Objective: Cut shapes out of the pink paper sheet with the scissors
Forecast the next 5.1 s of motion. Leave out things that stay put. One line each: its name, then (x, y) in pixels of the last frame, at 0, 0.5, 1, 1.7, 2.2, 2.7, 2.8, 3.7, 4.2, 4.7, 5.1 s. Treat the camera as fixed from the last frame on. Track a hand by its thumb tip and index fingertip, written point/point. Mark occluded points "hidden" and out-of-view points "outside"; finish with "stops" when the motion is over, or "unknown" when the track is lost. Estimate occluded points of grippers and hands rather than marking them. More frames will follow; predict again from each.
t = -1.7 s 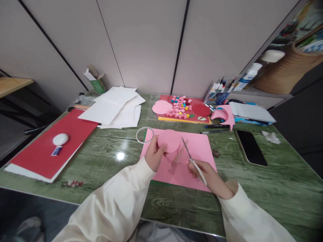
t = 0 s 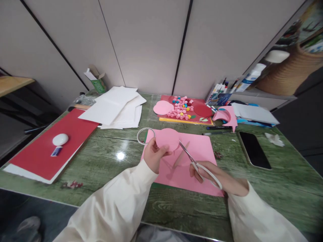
pink paper circle: (168, 140) (172, 145) (172, 145) (170, 143) stops
left hand: (168, 145)/(163, 141) (173, 149)/(168, 145) (173, 149)/(167, 145) (169, 146)/(165, 142) (173, 149)/(168, 146) (173, 149)/(168, 145) (172, 149)/(168, 144) (172, 149)/(169, 146) stops
right hand: (197, 168)/(192, 176) (198, 166)/(194, 174) (197, 164)/(197, 175) (195, 165)/(196, 176) (192, 165)/(192, 174) stops

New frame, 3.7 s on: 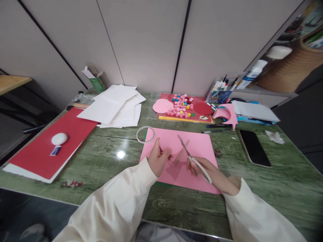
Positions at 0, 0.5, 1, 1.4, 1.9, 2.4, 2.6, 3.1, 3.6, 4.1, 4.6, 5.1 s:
left hand: (172, 148)/(169, 144) (171, 147)/(167, 145) (167, 145)/(166, 144) (173, 148)/(168, 145) (173, 149)/(168, 145) (170, 147)/(168, 146) (169, 148)/(168, 146) (171, 149)/(170, 146) (167, 146)/(167, 145) (173, 149)/(169, 145) (171, 150)/(169, 144) (169, 149)/(165, 138)

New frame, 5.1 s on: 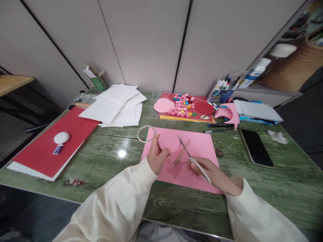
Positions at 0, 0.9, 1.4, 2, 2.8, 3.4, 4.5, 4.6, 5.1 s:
left hand: (170, 148)/(166, 137) (173, 150)/(168, 139) (169, 147)/(167, 142) (170, 150)/(169, 143) (167, 148)/(168, 145) (167, 149)/(169, 144) stops

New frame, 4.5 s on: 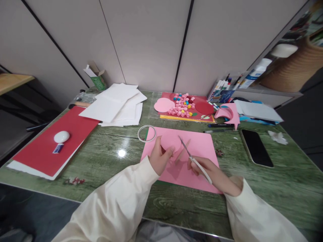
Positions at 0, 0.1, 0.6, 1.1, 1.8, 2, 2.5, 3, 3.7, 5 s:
left hand: (174, 147)/(169, 142) (176, 148)/(170, 141) (174, 147)/(170, 142) (171, 145)/(170, 145) (172, 145)/(170, 145) (171, 144)/(170, 144) (176, 149)/(172, 146) (174, 149)/(172, 143) (171, 145)/(169, 146) (169, 143)/(169, 146)

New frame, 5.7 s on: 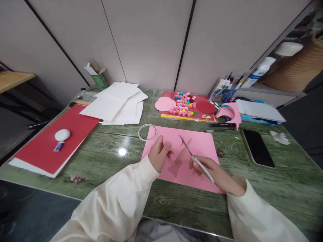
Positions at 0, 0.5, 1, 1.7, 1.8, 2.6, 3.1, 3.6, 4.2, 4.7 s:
white-handled scissors: (193, 157) (194, 157) (194, 157) (193, 157) (193, 157) (194, 156) (194, 157) (196, 157) (200, 158) (200, 158)
right hand: (191, 163)/(193, 170) (192, 164)/(192, 170) (192, 163)/(193, 170) (192, 163)/(190, 169) (192, 163)/(190, 169) (192, 162)/(193, 170) (193, 163)/(194, 171) (195, 164)/(196, 171) (202, 165)/(199, 170) (199, 164)/(198, 170)

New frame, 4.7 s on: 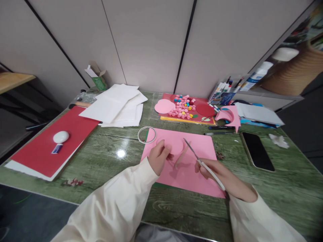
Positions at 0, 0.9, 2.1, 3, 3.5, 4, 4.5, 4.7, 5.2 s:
white-handled scissors: (200, 161) (199, 162) (199, 160) (226, 151) (205, 156) (196, 162) stops
right hand: (199, 168)/(198, 174) (198, 167)/(198, 174) (197, 168)/(201, 175) (234, 143)/(226, 145) (209, 158)/(198, 166) (197, 168)/(195, 176) (197, 168)/(197, 178) (197, 168)/(194, 176) (196, 167)/(194, 176)

